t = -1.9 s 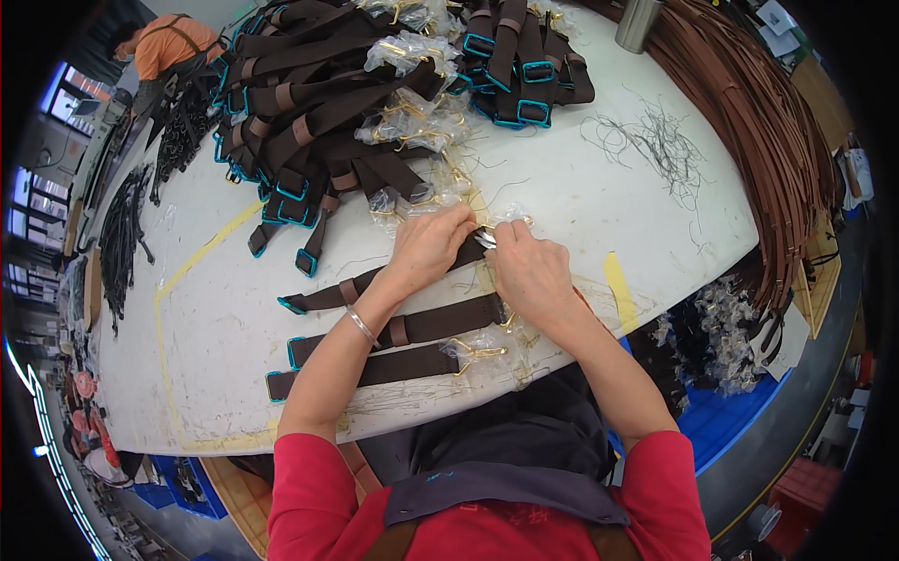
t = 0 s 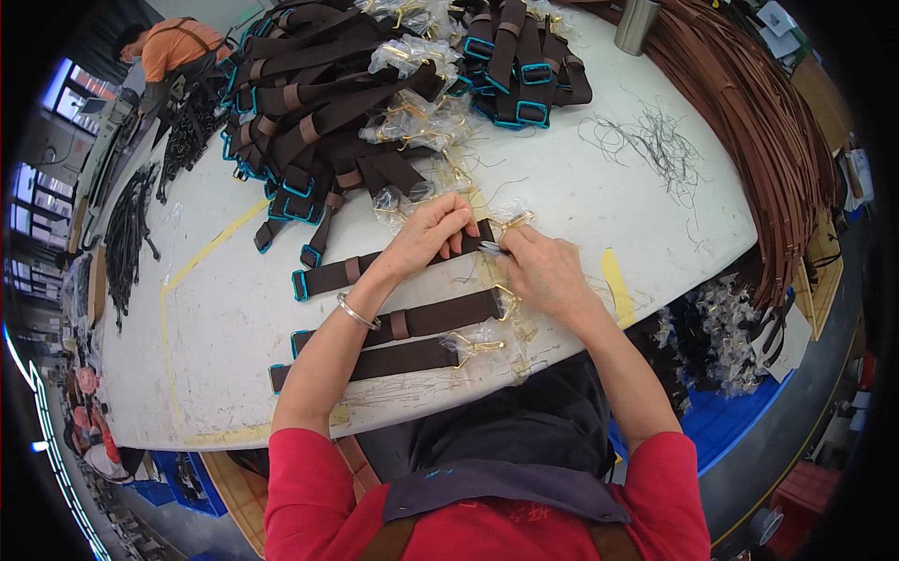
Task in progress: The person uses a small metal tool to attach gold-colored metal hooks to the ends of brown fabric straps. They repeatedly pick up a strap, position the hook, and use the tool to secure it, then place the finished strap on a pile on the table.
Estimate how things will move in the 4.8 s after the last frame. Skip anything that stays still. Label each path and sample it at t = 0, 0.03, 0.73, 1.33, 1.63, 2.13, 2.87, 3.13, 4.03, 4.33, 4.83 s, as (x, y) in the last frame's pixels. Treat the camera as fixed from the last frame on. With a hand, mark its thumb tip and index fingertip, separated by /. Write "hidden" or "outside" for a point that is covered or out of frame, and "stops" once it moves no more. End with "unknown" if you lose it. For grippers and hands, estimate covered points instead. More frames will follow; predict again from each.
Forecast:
left hand: (467, 211)/(470, 225) (467, 211)/(470, 224) (463, 203)/(462, 219) (477, 241)/(465, 238) stops

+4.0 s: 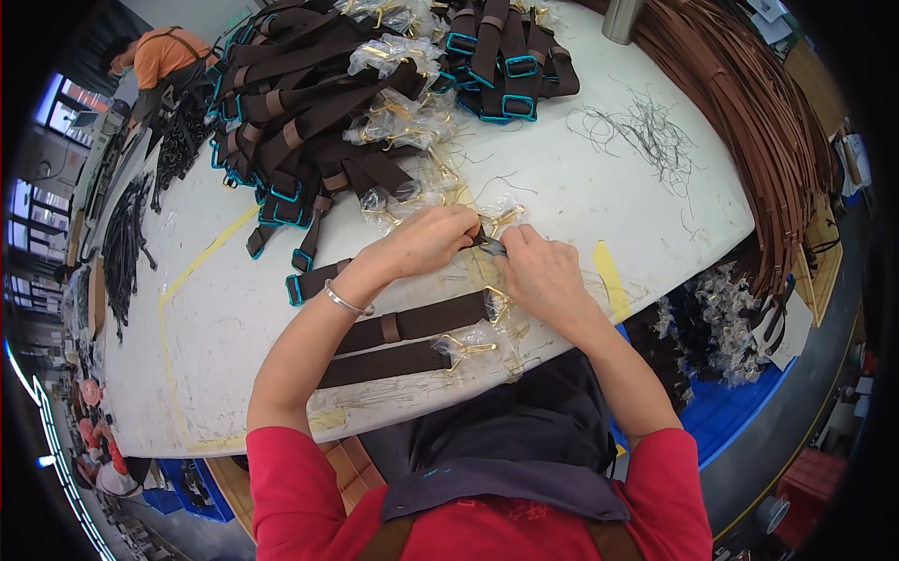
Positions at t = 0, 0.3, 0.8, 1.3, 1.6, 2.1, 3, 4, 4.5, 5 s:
small metal thread snips: (493, 247) (489, 246) (485, 244) (501, 236) (513, 216) (556, 207) (493, 216) (528, 213) (560, 201) (514, 217)
brown strap with gold hook: (382, 262) (382, 262) (383, 261) (400, 257) (389, 261) (377, 254) (393, 311) stops
brown strap with gold hook: hidden hidden hidden hidden hidden hidden (336, 166) (378, 260) stops
left hand: (469, 241)/(464, 234) (469, 239)/(464, 235) (467, 238)/(468, 234) (457, 161)/(463, 178) (429, 261)/(424, 228) (364, 280)/(365, 247) (338, 193)/(338, 168) (365, 281)/(364, 272) (406, 274)/(432, 243) (448, 239)/(454, 219)
right hand: (504, 261)/(514, 250) (506, 264)/(510, 247) (506, 259)/(505, 242) (507, 247)/(512, 226) (512, 228)/(516, 214) (537, 233)/(544, 242) (493, 219)/(487, 196) (516, 232)/(514, 207) (548, 215)/(547, 198) (512, 227)/(491, 204)

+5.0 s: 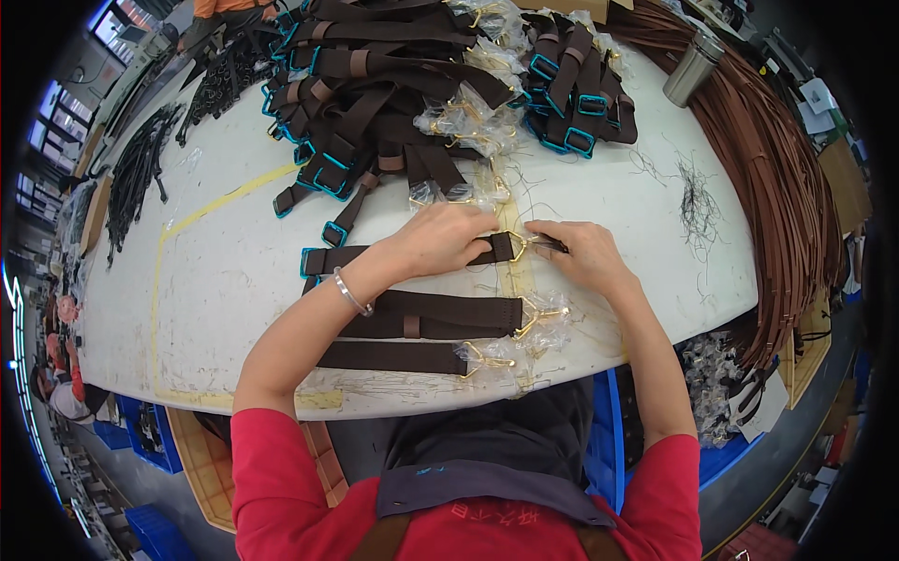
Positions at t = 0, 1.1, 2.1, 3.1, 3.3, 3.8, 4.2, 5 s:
small metal thread snips: (549, 243) (519, 244) (520, 247) (517, 249) (519, 248) (520, 236) (516, 239) (513, 239)
left hand: (486, 248)/(495, 231) (504, 226)/(502, 223) (500, 227)/(499, 222) (495, 231)/(498, 223) (495, 228)/(497, 221) (483, 213)/(483, 210) stops
right hand: (545, 252)/(531, 225) (522, 257)/(531, 242) (523, 259)/(529, 246) (525, 261)/(531, 248) (526, 262)/(531, 249) (534, 241)/(529, 232) (529, 244)/(524, 233) (525, 241)/(521, 232)

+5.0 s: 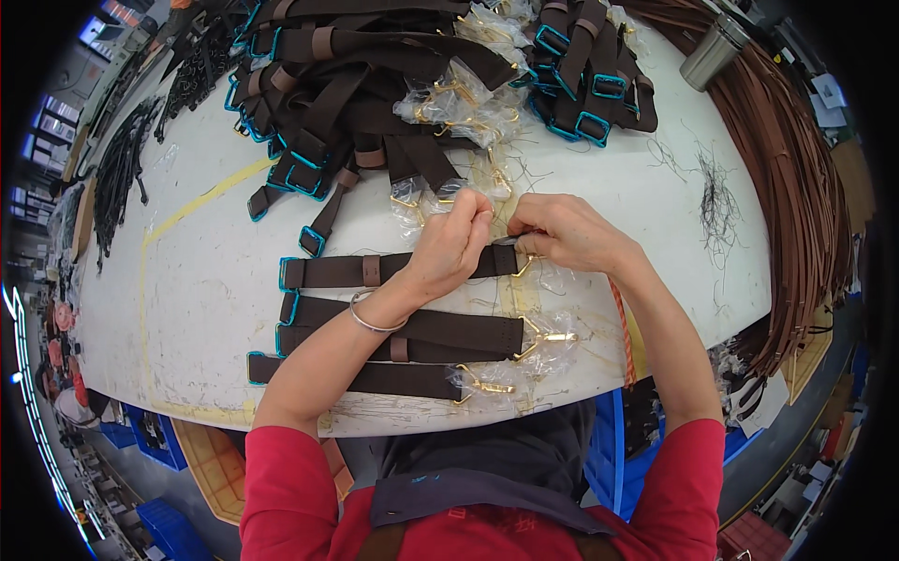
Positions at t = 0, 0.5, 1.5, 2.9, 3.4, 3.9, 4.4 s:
small metal thread snips: (511, 240) (582, 261) (531, 274) (519, 276) (510, 273) stops
brown strap with gold hook: (396, 268) (415, 266) (396, 270) stops
left hand: (481, 213)/(481, 213) (537, 185)/(526, 179) (500, 257)/(506, 244) (475, 275)/(475, 266) (481, 266)/(478, 258) (479, 260)/(477, 256) (496, 250)/(492, 244)
right hand: (526, 243)/(521, 232) (574, 274)/(579, 251) (534, 289)/(538, 271) (531, 288)/(537, 273) (524, 288)/(530, 274) (531, 293)/(529, 277) (523, 292)/(524, 276)

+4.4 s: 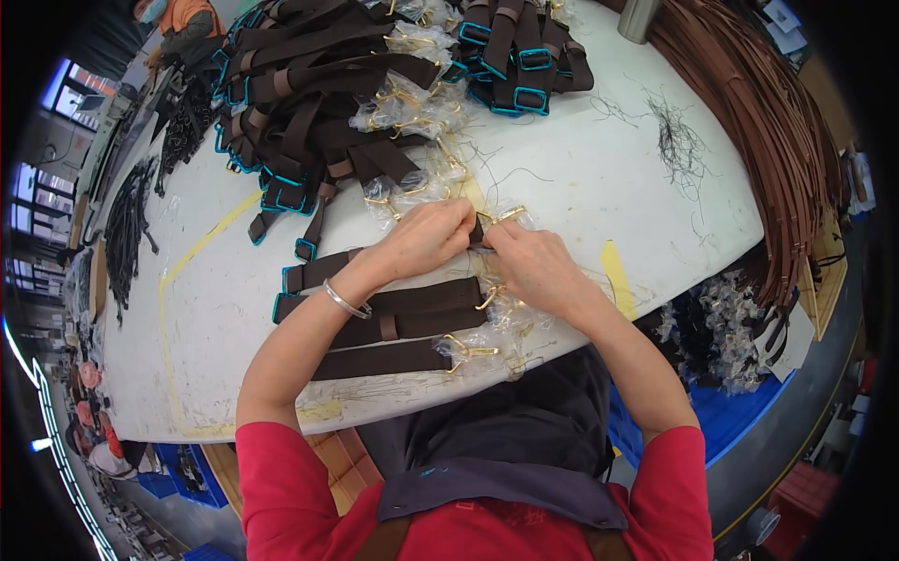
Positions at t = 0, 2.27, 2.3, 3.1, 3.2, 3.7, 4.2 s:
small metal thread snips: (483, 244) (510, 203) (509, 201) (498, 216) (499, 216) (492, 215) (505, 195)
right hand: (499, 262)/(496, 246) (512, 214)/(515, 200) (513, 214)/(515, 199) (513, 223)/(511, 210) (512, 223)/(510, 210) (507, 224)/(506, 211) (517, 214)/(516, 198)

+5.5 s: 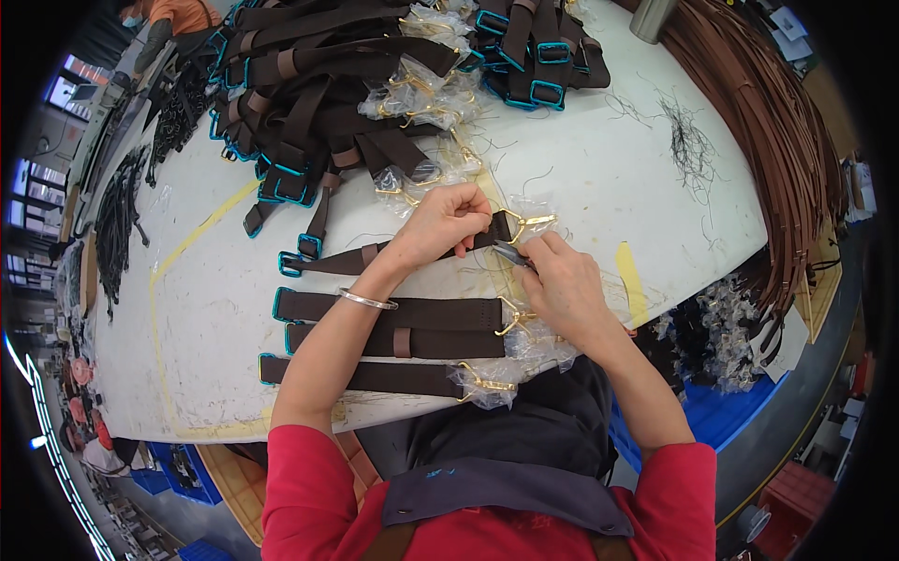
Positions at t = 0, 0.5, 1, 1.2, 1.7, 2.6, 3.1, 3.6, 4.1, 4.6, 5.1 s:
small metal thread snips: (514, 255) (509, 251) (549, 260) (538, 264) (516, 246) (521, 249) (575, 174) (566, 191) (619, 133) (672, 118) (539, 172)
brown strap with gold hook: (386, 254) (387, 252) (403, 254) (390, 249) (408, 254) (412, 249) (403, 219) (402, 299) (390, 298) (388, 293) (391, 286)
left hand: (488, 221)/(484, 222) (491, 218)/(488, 222) (510, 221)/(512, 203) (505, 238)/(507, 227) (510, 226)/(507, 230) (512, 160)/(514, 154) (375, 238)/(387, 215) (404, 396)/(393, 318) (449, 385)/(439, 299) (453, 326)/(446, 258) (337, 94)/(328, 66)
right hand: (521, 271)/(529, 257) (521, 266)/(526, 255) (545, 274)/(555, 260) (537, 276)/(550, 263) (534, 259)/(535, 248) (528, 255)/(534, 232) (553, 183)/(573, 202) (533, 224)/(537, 201) (592, 147)/(601, 131) (662, 124)/(673, 115) (527, 181)/(525, 162)

